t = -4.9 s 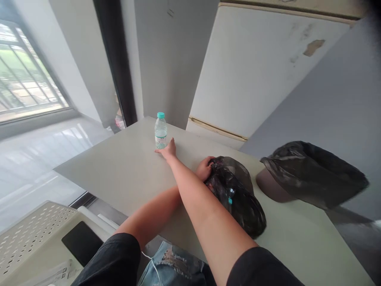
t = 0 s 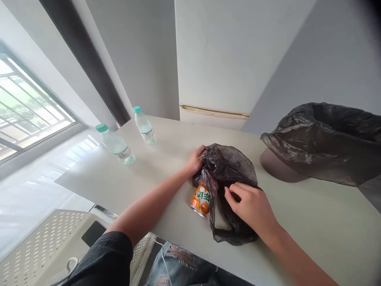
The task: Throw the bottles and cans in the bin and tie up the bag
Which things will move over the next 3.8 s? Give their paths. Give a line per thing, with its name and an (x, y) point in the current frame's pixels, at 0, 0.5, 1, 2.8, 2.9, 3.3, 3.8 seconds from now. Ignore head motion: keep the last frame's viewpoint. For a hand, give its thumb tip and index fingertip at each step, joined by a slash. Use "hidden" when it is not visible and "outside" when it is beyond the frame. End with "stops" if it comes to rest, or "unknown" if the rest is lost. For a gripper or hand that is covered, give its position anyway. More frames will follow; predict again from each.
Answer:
black plastic bag: (229, 179) (230, 181) (227, 177) (235, 201) (235, 200) hidden hidden
orange soda can: (201, 199) (201, 199) (201, 199) (178, 144) (176, 144) (169, 137) (166, 137)
right hand: (226, 187)/(234, 200) (223, 188)/(215, 185) (208, 203)/(205, 189) (177, 152)/(178, 136) (177, 153)/(179, 138) (166, 149)/(169, 136) (203, 182)/(213, 191)

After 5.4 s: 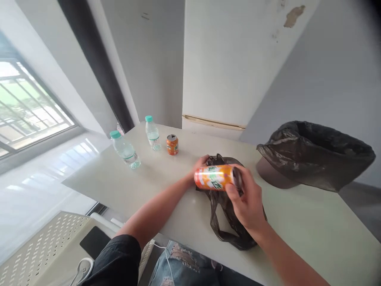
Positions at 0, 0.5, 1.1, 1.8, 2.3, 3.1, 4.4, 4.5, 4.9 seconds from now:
black plastic bag: hidden (234, 187) (225, 191) (214, 195) (210, 184) (229, 193) (229, 175) (222, 172) (221, 175)
orange soda can: (217, 178) (161, 161) (162, 159) stops
right hand: (229, 183)/(228, 168) (154, 158)/(164, 154) (226, 170)/(227, 177) (260, 222)/(254, 208) (255, 206)/(257, 212) (279, 213)/(266, 207) (249, 186)/(239, 176) (249, 185)/(238, 177) (245, 181)/(245, 170)

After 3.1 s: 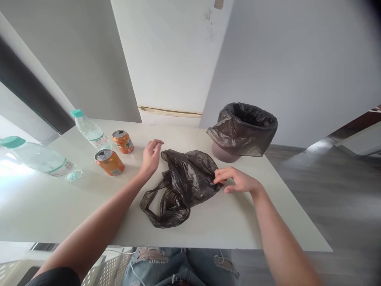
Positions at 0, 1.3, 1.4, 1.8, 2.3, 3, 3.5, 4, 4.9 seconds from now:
black plastic bag: (183, 183) (185, 164) (178, 163) (182, 165) (183, 165) (180, 205) (176, 199) (171, 193) (175, 199)
left hand: (161, 146)/(164, 146) (181, 170)/(189, 158) (199, 166)/(205, 156) (188, 155)/(187, 149) (181, 146)/(182, 144) (170, 247)/(182, 237) (157, 181)/(158, 180) (176, 193)/(175, 175) (144, 191)/(141, 196)
right hand: (221, 189)/(215, 186) (203, 171)/(195, 163) (202, 169)/(194, 164) (202, 166)/(203, 156) (205, 164)/(206, 159) (213, 261)/(196, 229) (194, 185)/(192, 183) (176, 189)/(172, 174) (161, 237)/(158, 209)

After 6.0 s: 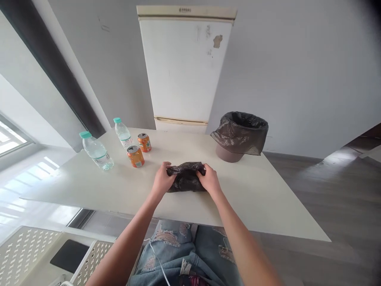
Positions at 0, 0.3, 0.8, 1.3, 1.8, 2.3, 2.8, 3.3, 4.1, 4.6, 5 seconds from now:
black plastic bag: (186, 177) (188, 179) (185, 174) (191, 166) (185, 163) (189, 164) (190, 158) (193, 160) (188, 168) (182, 176) (265, 188)
left hand: (173, 174)/(172, 166) (181, 187)/(182, 177) (173, 172)/(172, 166) (188, 171)/(188, 169) (194, 170)/(193, 160) (187, 168)/(185, 157) (183, 164)/(183, 160) (189, 167)/(191, 164) (181, 156)/(184, 155) (179, 155)/(181, 156) (184, 165)/(189, 167)
right hand: (198, 170)/(198, 169) (197, 180)/(196, 173) (197, 170)/(196, 165) (191, 171)/(187, 165) (196, 163)/(192, 154) (194, 167)/(192, 158) (188, 174)/(185, 164) (194, 166)/(193, 159) (186, 173)/(181, 162) (178, 187)/(175, 174) (261, 194)/(260, 180)

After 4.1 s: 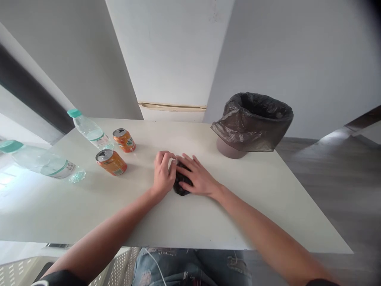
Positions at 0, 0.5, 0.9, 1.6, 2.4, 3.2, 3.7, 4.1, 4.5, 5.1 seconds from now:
black plastic bag: (183, 180) (175, 189) (280, 195) (286, 199) (290, 202) (293, 199) (291, 197) (289, 200) (309, 228) (309, 228)
small bin with black liner: (252, 124) (252, 124) (252, 124) (252, 124) (252, 124) (252, 124) (252, 124) (252, 124) (243, 132) (174, 158)
left hand: (173, 161)/(176, 160) (170, 159)/(173, 160) (177, 171)/(185, 173) (179, 179)/(184, 183) (177, 181)/(183, 185) (177, 183)/(182, 186) (178, 183)/(182, 185) (176, 185)/(181, 188) (139, 215)/(146, 214) (125, 222)/(131, 221)
right hand: (181, 182)/(173, 168) (172, 202)/(166, 185) (271, 200)/(269, 183) (279, 203)/(279, 186) (279, 204)/(279, 194) (280, 207)/(279, 197) (278, 206)/(279, 196) (280, 200)/(278, 191) (249, 120)/(259, 108) (162, 159)/(166, 160)

